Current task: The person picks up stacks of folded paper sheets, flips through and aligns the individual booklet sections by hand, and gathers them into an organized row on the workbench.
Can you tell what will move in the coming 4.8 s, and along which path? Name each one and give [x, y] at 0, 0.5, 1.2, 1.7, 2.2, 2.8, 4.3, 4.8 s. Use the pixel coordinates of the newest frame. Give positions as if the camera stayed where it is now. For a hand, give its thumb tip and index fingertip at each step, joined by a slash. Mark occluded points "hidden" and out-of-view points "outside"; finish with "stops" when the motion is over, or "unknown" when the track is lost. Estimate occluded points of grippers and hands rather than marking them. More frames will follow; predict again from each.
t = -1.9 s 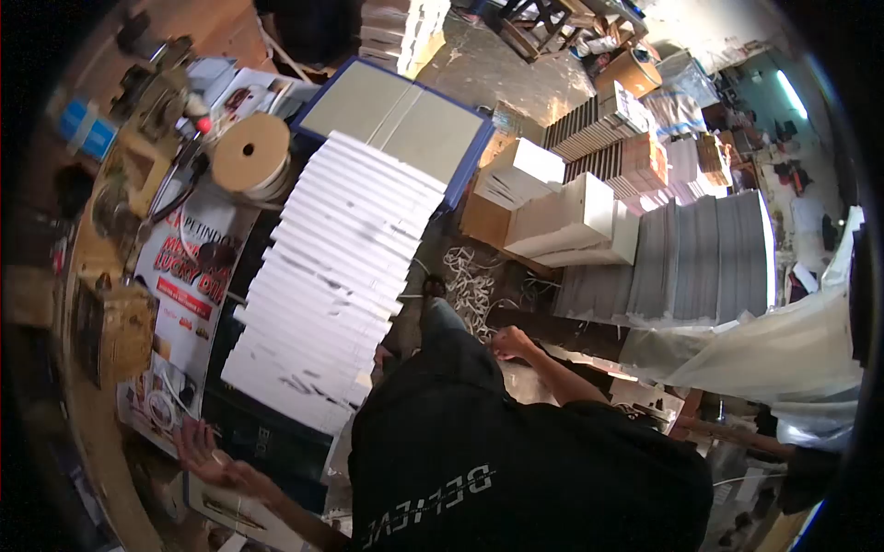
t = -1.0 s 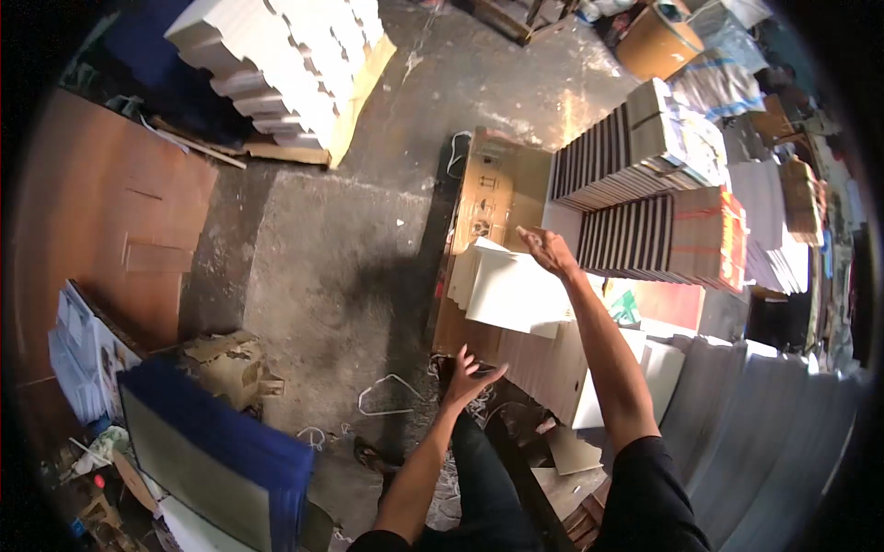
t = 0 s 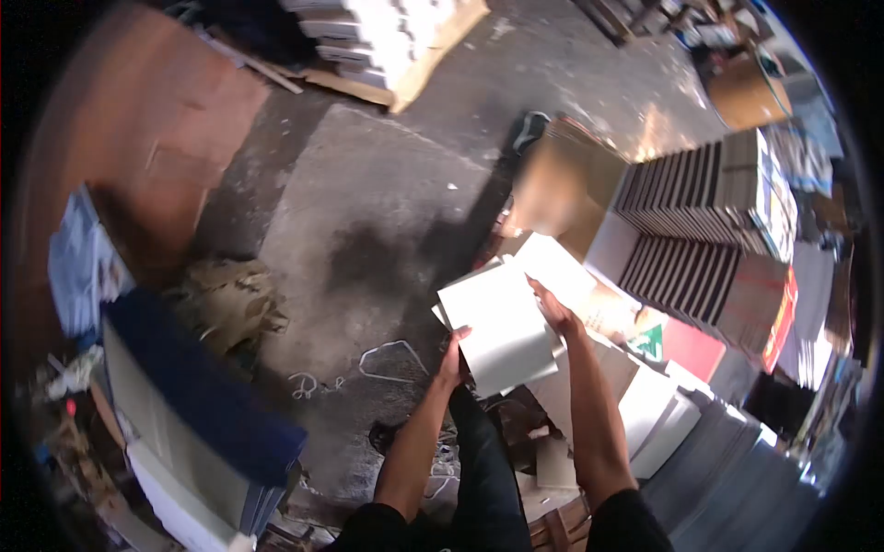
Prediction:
stack of folded white paper sections: [497, 328] outside outside hidden outside outside outside outside
left hand: [466, 326]/[481, 325] [376, 546]/[400, 507] outside unknown
right hand: [530, 296]/[522, 273] outside/[520, 494] outside unknown

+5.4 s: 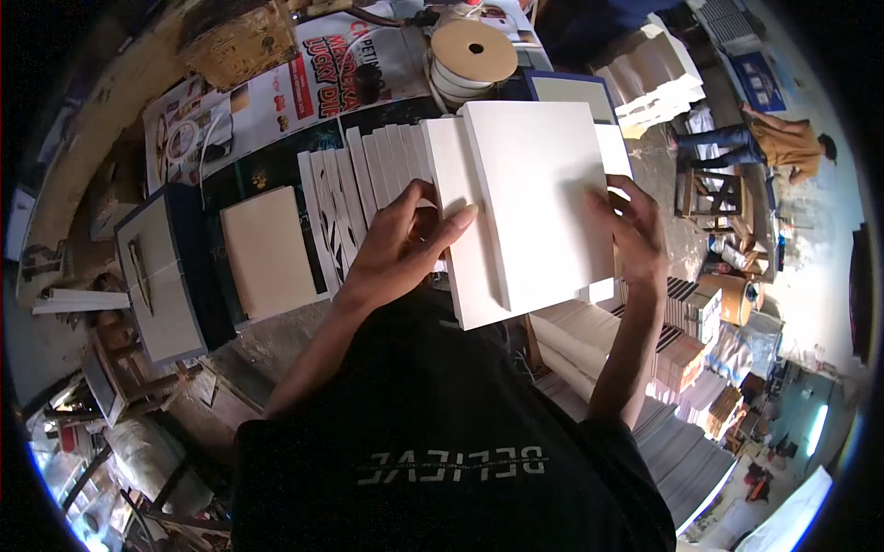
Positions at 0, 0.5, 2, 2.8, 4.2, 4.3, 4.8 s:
stack of folded white paper sections: [525, 210] [541, 203] [540, 199] [599, 185] [545, 191] [518, 191] [536, 186]
left hand: [472, 215]/[447, 197] [499, 205]/[472, 195] [442, 171]/[433, 182] [654, 229]/[624, 153] [482, 196]/[469, 190] [470, 185]/[467, 184] [485, 198]/[463, 183]
right hand: [593, 198]/[593, 185] [579, 213]/[597, 193] [706, 233]/[731, 185] [670, 203]/[660, 195] [624, 173]/[636, 176] [652, 165]/[665, 170] [554, 186]/[570, 190]

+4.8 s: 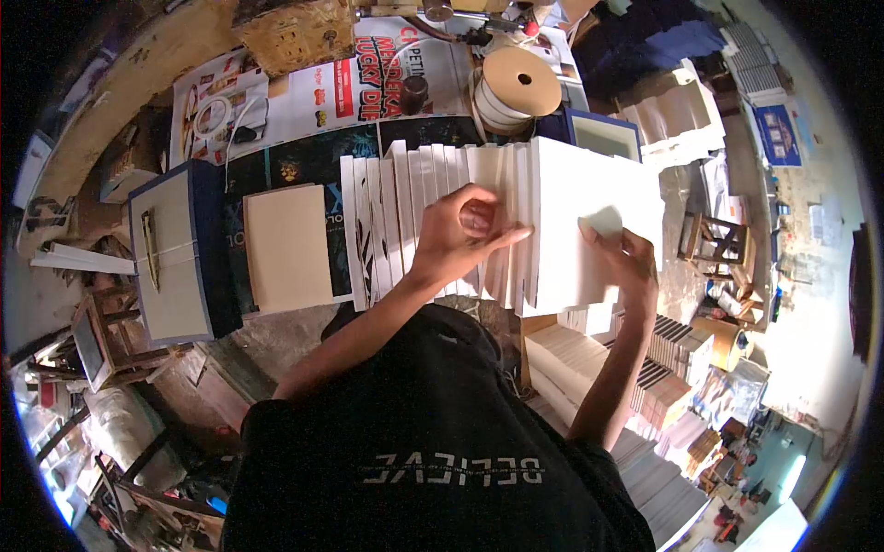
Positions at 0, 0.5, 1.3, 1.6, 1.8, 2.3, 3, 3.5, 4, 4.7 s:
stack of folded white paper sections: [566, 228] [554, 226] [549, 228] [570, 233] [573, 234] [582, 242] [640, 232] [649, 231] stops
left hand: [524, 236]/[503, 217] [431, 180]/[410, 172] [490, 290]/[480, 264] [496, 273]/[481, 267] [525, 258]/[516, 256] [526, 257]/[515, 239] [468, 216]/[439, 150] [475, 228]/[475, 210] [484, 188]/[505, 207] [298, 252]/[248, 239]
right hand: [586, 234]/[596, 237] [575, 236]/[587, 232] [565, 258]/[596, 213] [619, 234]/[629, 226] [612, 239]/[608, 235] [627, 251]/[616, 230] [680, 213]/[671, 193] [503, 260]/[532, 212] [536, 292]/[550, 241] [624, 306]/[650, 269]

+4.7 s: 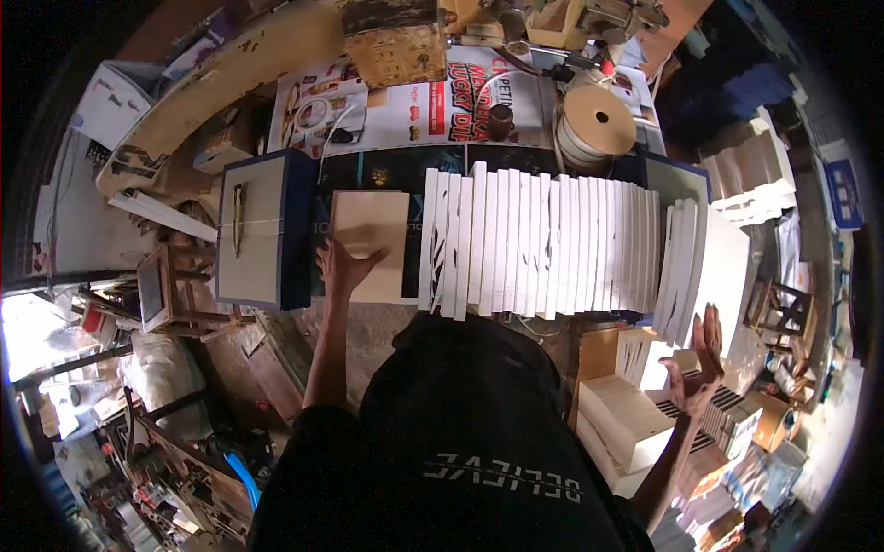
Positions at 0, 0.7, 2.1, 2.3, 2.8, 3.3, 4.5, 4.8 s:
stack of folded white paper sections: [704, 273] [704, 273] [697, 277] [699, 288] [705, 360] [587, 333] [364, 232] [374, 233]
left hand: [376, 250]/[331, 229] [354, 244]/[331, 231] [723, 185]/[702, 188] [741, 220]/[713, 223] [737, 297]/[729, 301] [582, 285]/[622, 217] [326, 139]/[344, 161] [344, 233]/[350, 222]
right hand: [670, 349]/[700, 314] [731, 350]/[736, 340] [714, 350]/[698, 321] [719, 364]/[702, 331] [693, 428]/[695, 413] [609, 453]/[615, 408] [400, 317]/[367, 306] [404, 301]/[382, 294]

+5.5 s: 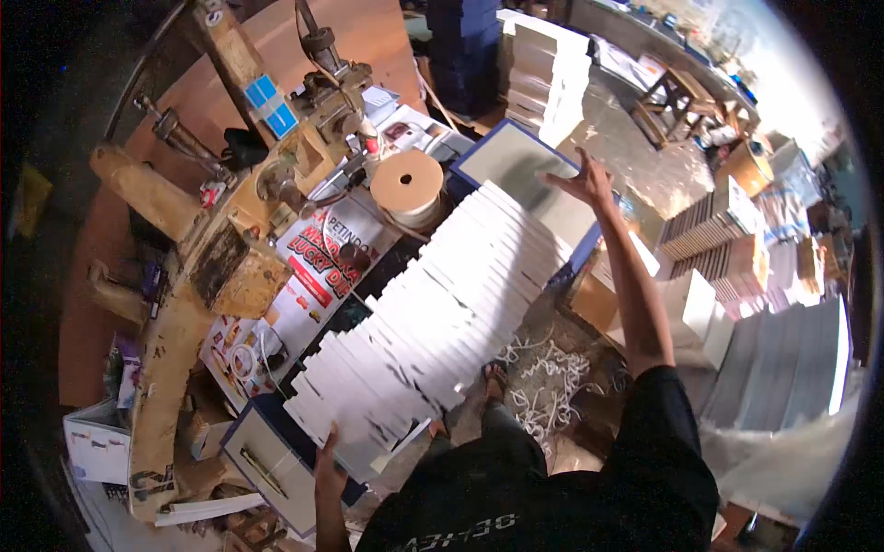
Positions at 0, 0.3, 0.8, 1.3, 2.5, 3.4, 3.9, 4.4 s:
stack of folded white paper sections: [625, 265] [625, 265] [625, 265] [625, 265] [628, 271] [703, 233] [549, 249] [489, 275]
left hand: [331, 433]/[337, 420] [329, 427]/[335, 417] [316, 396]/[317, 394] [633, 283]/[630, 272] [615, 250]/[623, 255] [679, 254]/[670, 234] [558, 294]/[565, 284] [485, 332]/[497, 309]
right hand: [543, 178]/[577, 150] [555, 194]/[564, 166] [557, 199]/[574, 162] [625, 248]/[632, 246] [633, 258]/[634, 246] [730, 220]/[710, 199] [594, 204]/[568, 187] [525, 216]/[501, 195]

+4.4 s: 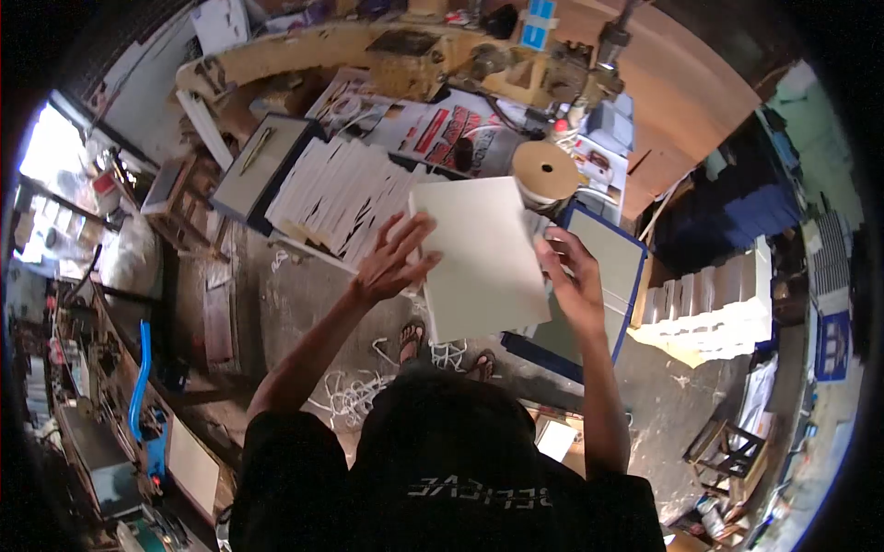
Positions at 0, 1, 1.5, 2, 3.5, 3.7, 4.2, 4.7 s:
stack of folded white paper sections: [479, 257] [423, 243] [453, 255] [429, 249] [491, 262] [510, 259] [612, 283] [603, 276]
cream booklet sections: hidden hidden hidden hidden [415, 235] [433, 249] [465, 261] [466, 253]
left hand: [421, 262]/[439, 253] [417, 298]/[401, 247] [421, 290]/[402, 247] [382, 271]/[384, 256] [435, 307]/[437, 263] [437, 314]/[437, 264] [430, 320]/[419, 264] [377, 286]/[411, 291]
right hand: [538, 252]/[551, 227] [521, 229]/[533, 216] [482, 262]/[501, 252] [470, 256]/[495, 240] [510, 262]/[530, 249] [546, 258]/[561, 235] [637, 289]/[642, 286] [534, 247]/[549, 244]

